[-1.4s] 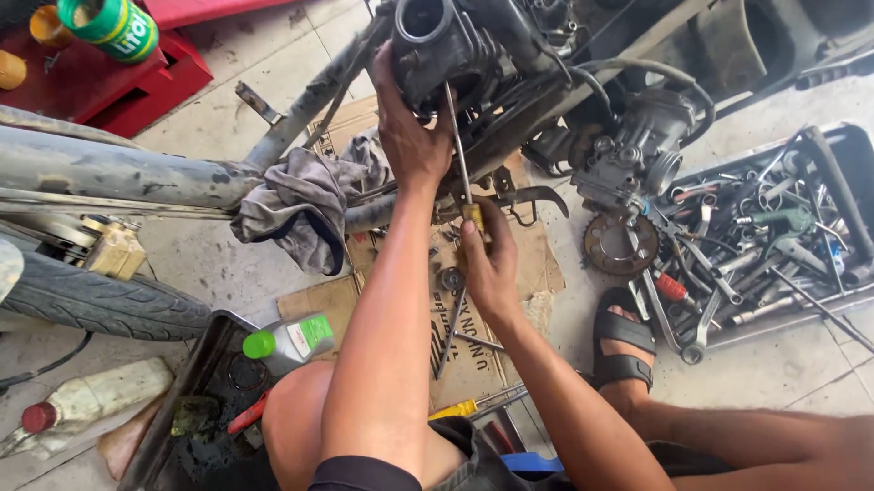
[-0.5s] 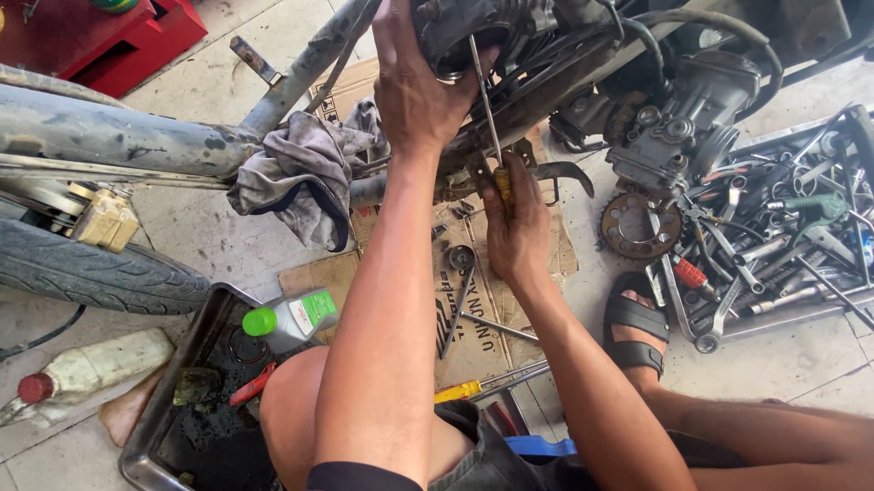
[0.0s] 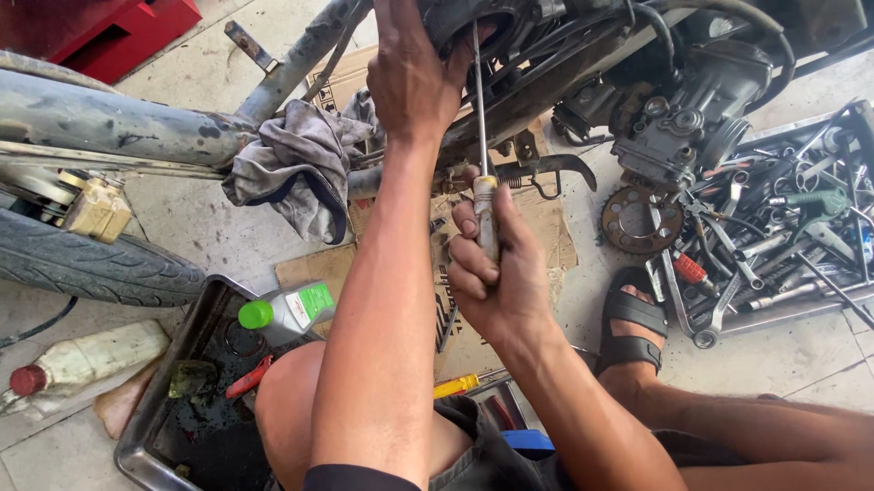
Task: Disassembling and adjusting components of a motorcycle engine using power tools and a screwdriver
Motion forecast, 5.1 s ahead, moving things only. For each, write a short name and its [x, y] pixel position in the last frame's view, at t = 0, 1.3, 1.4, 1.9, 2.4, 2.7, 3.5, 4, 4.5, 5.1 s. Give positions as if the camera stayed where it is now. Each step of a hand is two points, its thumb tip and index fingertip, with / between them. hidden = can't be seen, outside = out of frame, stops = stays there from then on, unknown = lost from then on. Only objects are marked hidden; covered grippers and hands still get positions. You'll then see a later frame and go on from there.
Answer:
left hand: [492, 22]/outside [469, 27]/[436, 38] [468, 28]/[435, 36] [470, 25]/[429, 30] [474, 27]/[436, 25] [470, 37]/[405, 5] [471, 42]/outside [480, 29]/outside [481, 22]/outside [477, 33]/outside
right hand: [504, 187]/[472, 172] [495, 178]/[472, 171] [501, 173]/[474, 160] [492, 170]/[470, 164] [469, 178]/[463, 170] [485, 177]/[472, 180] [475, 202]/[468, 187] [476, 209]/[493, 184] [484, 206]/[502, 174] [487, 202]/[513, 176]

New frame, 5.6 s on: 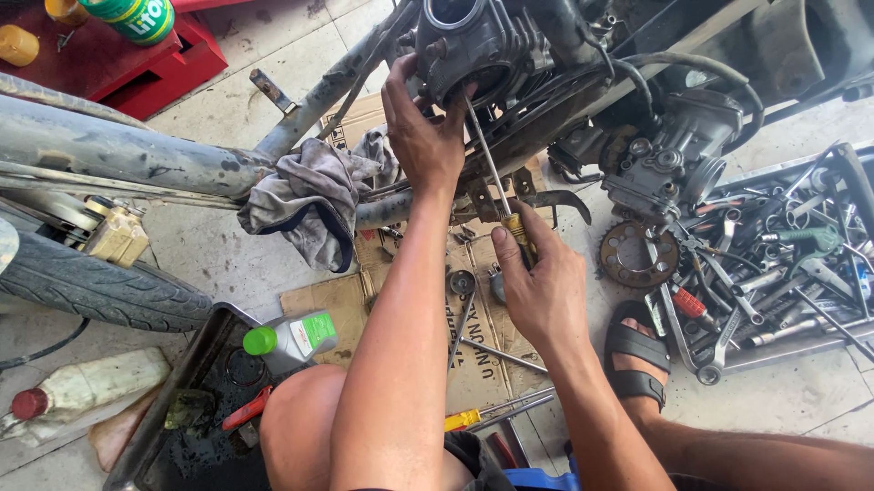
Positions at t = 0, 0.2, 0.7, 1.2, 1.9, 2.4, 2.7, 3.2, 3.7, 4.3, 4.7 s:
long screwdriver with yellowish handle: [498, 184] [502, 188] [488, 209] [494, 222] [517, 181] [512, 180] [517, 175] [515, 185] [510, 177] [516, 177] [517, 181]
left hand: [479, 82]/[415, 57] [475, 84]/[425, 59] [474, 83]/[423, 59] [475, 82]/[423, 57] [481, 80]/[423, 57] [482, 79]/[423, 59] [474, 82]/[425, 63] [467, 85]/[424, 62] [469, 85]/[425, 61] [464, 101]/[422, 58] [468, 90]/[424, 59]
right hand: [501, 233]/[518, 207] [505, 236]/[522, 210] [500, 244]/[479, 225] [479, 274]/[473, 249] [519, 227]/[524, 208] [523, 213]/[507, 220] [527, 212]/[513, 213] [523, 225]/[522, 210] [520, 219]/[517, 207] [528, 219]/[529, 201] [529, 224]/[525, 206]

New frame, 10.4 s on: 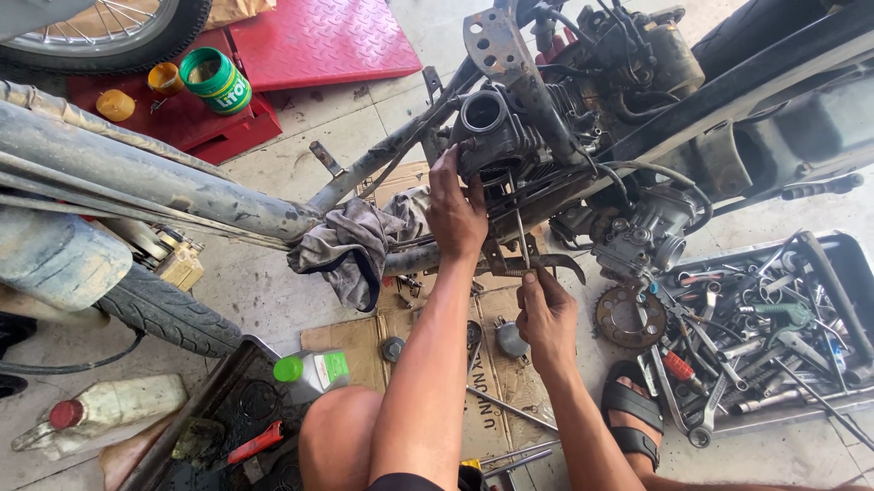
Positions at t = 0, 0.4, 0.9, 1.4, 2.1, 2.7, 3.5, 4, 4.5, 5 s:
left hand: [475, 174]/[456, 145] [480, 167]/[451, 146] [488, 166]/[449, 146] [495, 164]/[447, 139] [489, 162]/[447, 137] [484, 165]/[448, 143] [497, 162]/[446, 142] [490, 161]/[446, 138] stops

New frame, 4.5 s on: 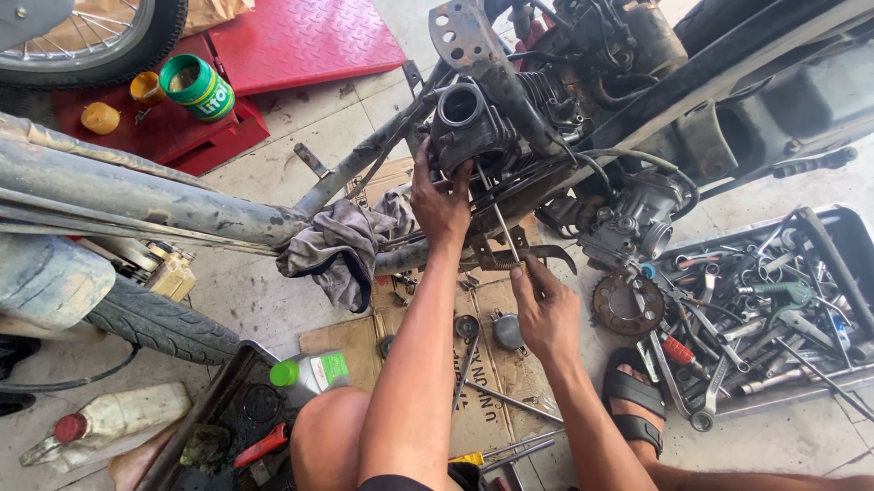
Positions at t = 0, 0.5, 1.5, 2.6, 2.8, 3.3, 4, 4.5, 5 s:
left hand: [473, 159]/[428, 139] [473, 161]/[430, 144] [482, 162]/[440, 163] [480, 166]/[475, 170] [479, 164]/[481, 159] stops

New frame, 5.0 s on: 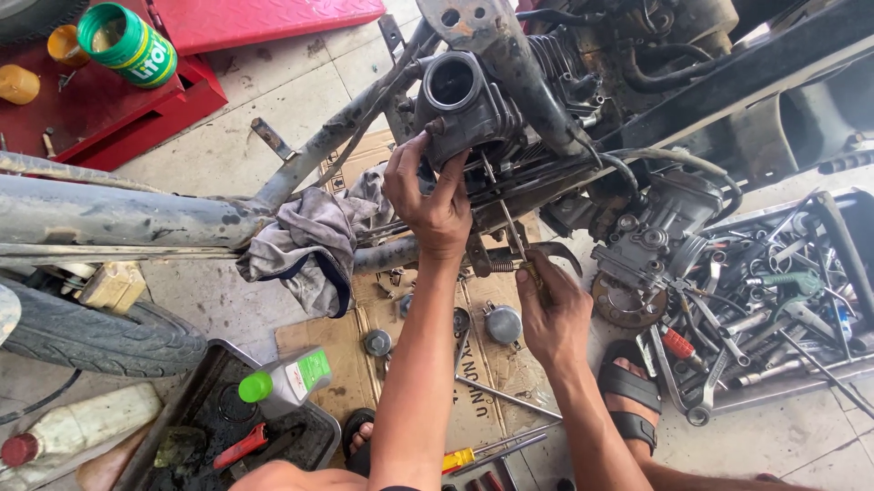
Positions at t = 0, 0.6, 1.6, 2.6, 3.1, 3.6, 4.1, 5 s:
left hand: [461, 154]/[472, 149] [460, 156]/[462, 154] [462, 159]/[475, 148] [460, 158]/[469, 151] [464, 157]/[463, 160] [450, 157]/[430, 153] [460, 156]/[438, 146] [453, 155]/[441, 161]
right hand: [521, 274]/[524, 254] [523, 274]/[526, 253] [522, 276]/[524, 253] [523, 279]/[525, 255] [522, 280]/[526, 255] [528, 280]/[531, 258] [529, 275]/[531, 253] [509, 274]/[495, 260]

